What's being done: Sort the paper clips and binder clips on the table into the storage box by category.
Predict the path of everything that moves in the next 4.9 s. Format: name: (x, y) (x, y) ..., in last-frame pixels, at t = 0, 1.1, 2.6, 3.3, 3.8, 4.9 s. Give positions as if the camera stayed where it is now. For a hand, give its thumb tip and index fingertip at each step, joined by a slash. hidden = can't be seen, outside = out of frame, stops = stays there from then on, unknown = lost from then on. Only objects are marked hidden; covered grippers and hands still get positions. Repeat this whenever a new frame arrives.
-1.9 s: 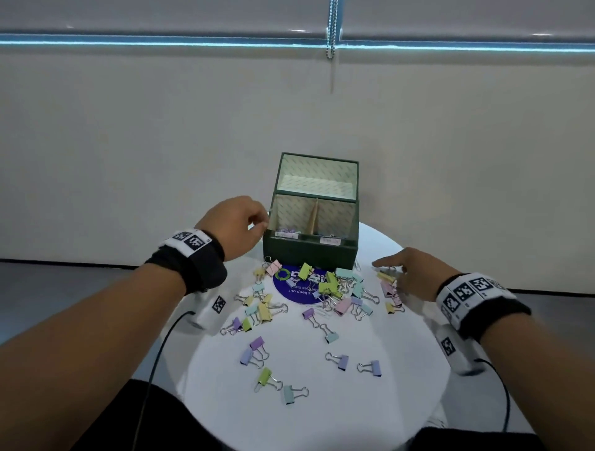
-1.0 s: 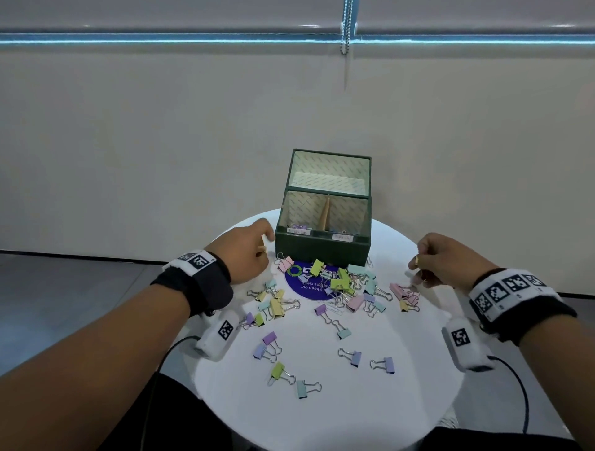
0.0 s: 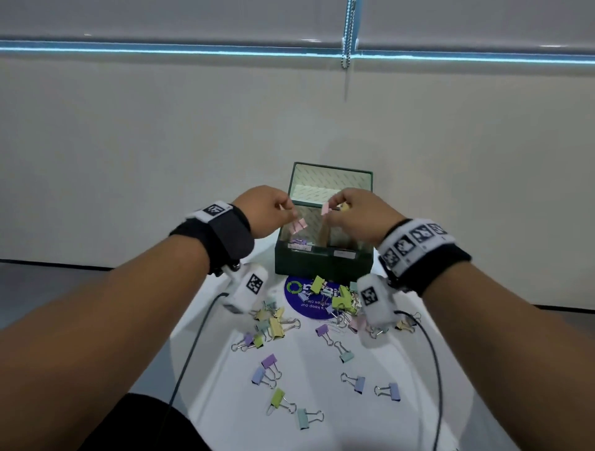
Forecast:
pink binder clip: (297, 225) (294, 237) stops
left hand: (299, 210)/(293, 215) (268, 297)/(265, 296) (288, 224)/(305, 210) (285, 304)/(294, 304) (280, 308)/(279, 307) (300, 308)/(293, 294)
right hand: (323, 215)/(325, 207) (418, 303)/(415, 306) (348, 228)/(342, 222) (379, 281)/(368, 285) (394, 301)/(385, 299) (341, 344)/(337, 332)

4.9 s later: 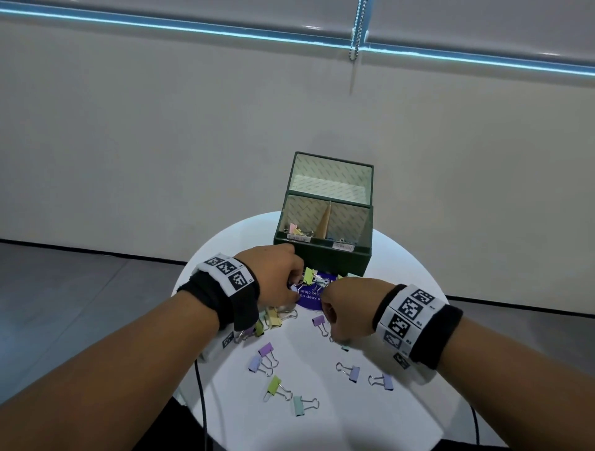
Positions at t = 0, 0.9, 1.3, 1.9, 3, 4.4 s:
lime green binder clip: (309, 276) (309, 276) (309, 276) (307, 284) hidden (309, 233)
left hand: (300, 297)/(293, 283) (302, 228)/(301, 226) (310, 222)/(314, 211) (299, 295)/(320, 276) (328, 212)/(315, 185) (302, 267)/(301, 266)
right hand: (338, 333)/(335, 322) (387, 256)/(382, 256) (367, 279)/(377, 286) (385, 269)/(378, 270) (381, 303)/(389, 304) (384, 297)/(377, 297)

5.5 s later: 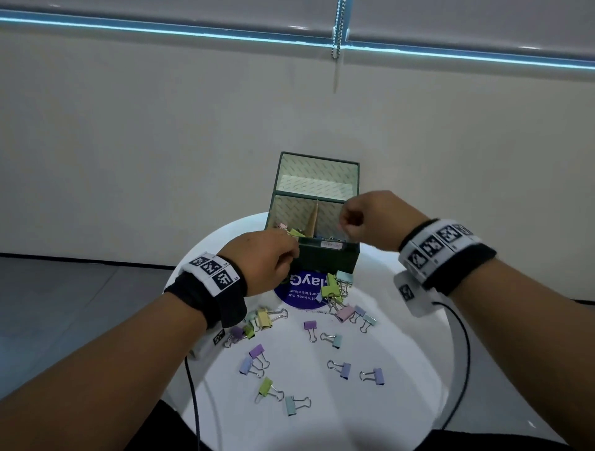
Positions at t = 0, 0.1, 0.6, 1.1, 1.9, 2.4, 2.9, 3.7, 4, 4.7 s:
yellow binder clip: (264, 319) (264, 319) (267, 319) (261, 298) hidden hidden hidden hidden hidden hidden
large mint binder clip: (345, 278) (345, 278) (345, 278) (345, 278) (345, 278) (345, 278) (345, 278) (360, 286) (367, 295) hidden
lime green binder clip: (332, 281) (332, 281) (332, 281) (332, 281) (332, 281) (332, 281) (332, 281) (332, 281) (353, 291) (369, 288)
light blue binder clip: (360, 312) (360, 312) (360, 312) (360, 312) (344, 265) hidden hidden hidden hidden hidden
mint binder clip: (251, 316) (251, 316) (251, 316) (251, 316) hidden hidden (238, 332) hidden hidden hidden
left hand: (289, 257)/(297, 256) (295, 274)/(301, 271) (270, 313)/(262, 299) (264, 285)/(261, 279) (254, 325)/(255, 330) (255, 318)/(261, 324) (241, 334)/(262, 321) (296, 216)/(309, 208) (338, 293)/(344, 288) (321, 310)/(338, 298)
right hand: (347, 226)/(342, 229) (346, 218)/(338, 216) (364, 330)/(376, 318) (389, 299)/(388, 300) (340, 268)/(351, 270) (308, 214)/(312, 203) (372, 296)/(371, 290) (362, 303)/(358, 283) (363, 306)/(355, 284) (368, 289)/(361, 286)

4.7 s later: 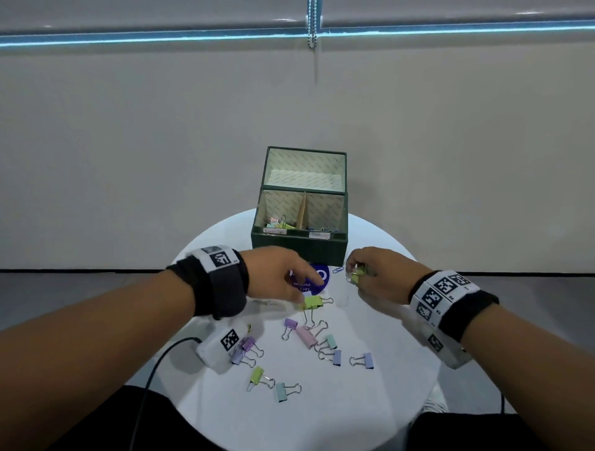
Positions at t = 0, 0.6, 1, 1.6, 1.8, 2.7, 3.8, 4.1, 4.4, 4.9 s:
purple binder clip: (290, 325) (290, 325) (290, 325) (290, 325) (290, 325) (290, 325) (290, 325) (290, 325) (290, 325) (276, 326)
large pink binder clip: (308, 337) (308, 337) (308, 337) (308, 337) (308, 337) (308, 337) (308, 337) (308, 337) (308, 337) (269, 249)
lime green binder clip: (312, 302) (312, 302) (315, 302) (327, 309) (327, 309) (303, 304) hidden hidden hidden hidden
lime green binder clip: (357, 275) (351, 277) (326, 243) (294, 198) (286, 223) stops
left hand: (306, 300)/(324, 287) (287, 270)/(309, 274) (302, 314)/(297, 303) (265, 186)/(272, 175) (264, 228)/(269, 230) (305, 310)/(310, 296) (286, 279)/(286, 271) (283, 291)/(277, 288) (282, 321)/(274, 323) (282, 324)/(278, 317)
right hand: (356, 276)/(349, 273) (349, 286)/(336, 282) (320, 308)/(310, 296) (284, 201)/(294, 198) (288, 205)/(280, 182) (345, 289)/(331, 286) (331, 199)/(319, 202) (320, 261)/(314, 266) (302, 348)/(298, 329) (294, 243)/(294, 233)

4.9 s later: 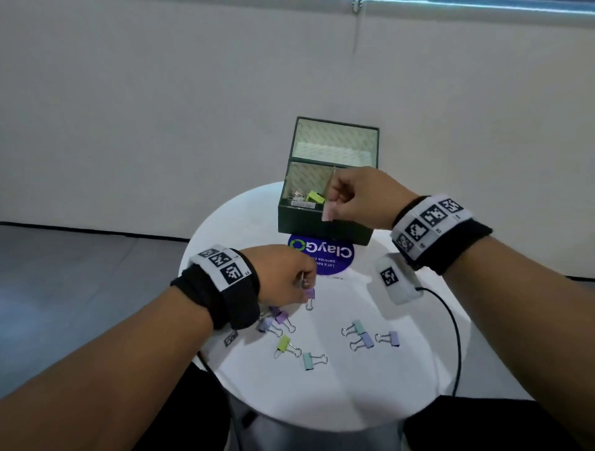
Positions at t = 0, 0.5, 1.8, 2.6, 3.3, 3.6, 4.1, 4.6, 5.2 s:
light blue binder clip: (364, 341) (364, 341) (364, 341) (373, 322) hidden hidden hidden hidden hidden
purple binder clip: (309, 295) (313, 237) hidden hidden hidden hidden hidden hidden hidden
purple binder clip: (275, 312) (275, 312) (275, 312) (275, 312) (275, 312) (275, 312) (275, 312) (280, 295) (261, 272)
left hand: (312, 294)/(307, 287) (316, 235)/(312, 233) (322, 294)/(320, 286) (274, 329)/(274, 322) (307, 172)/(309, 172) (303, 184)/(314, 167) (278, 319)/(300, 294) (280, 300)/(291, 289) (257, 275)/(275, 281)
right hand: (329, 215)/(332, 205) (380, 298)/(373, 284) (369, 347)/(372, 322) (378, 335)/(384, 327) (332, 169)/(339, 164) (328, 187)/(334, 159) (340, 350)/(337, 325) (317, 362)/(312, 348) (284, 356)/(299, 344)

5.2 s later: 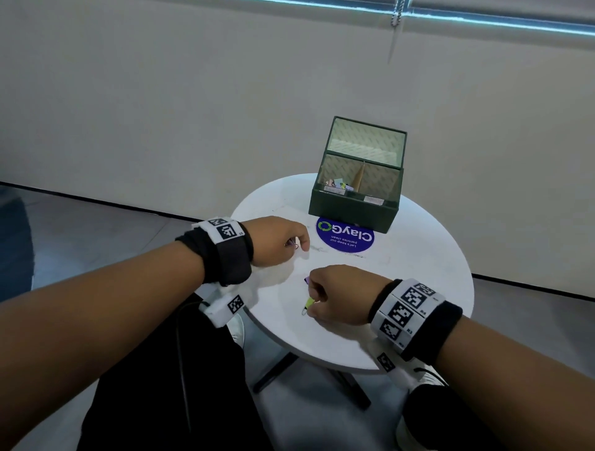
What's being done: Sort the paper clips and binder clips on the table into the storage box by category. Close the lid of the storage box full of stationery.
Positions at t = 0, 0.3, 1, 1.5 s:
left hand: (289, 244)/(303, 251) (312, 275)/(316, 275) (337, 168)/(338, 161) (316, 169)/(335, 160)
right hand: (307, 310)/(321, 301) (351, 269)/(348, 261) (361, 159)/(348, 143) (386, 135)/(390, 105)

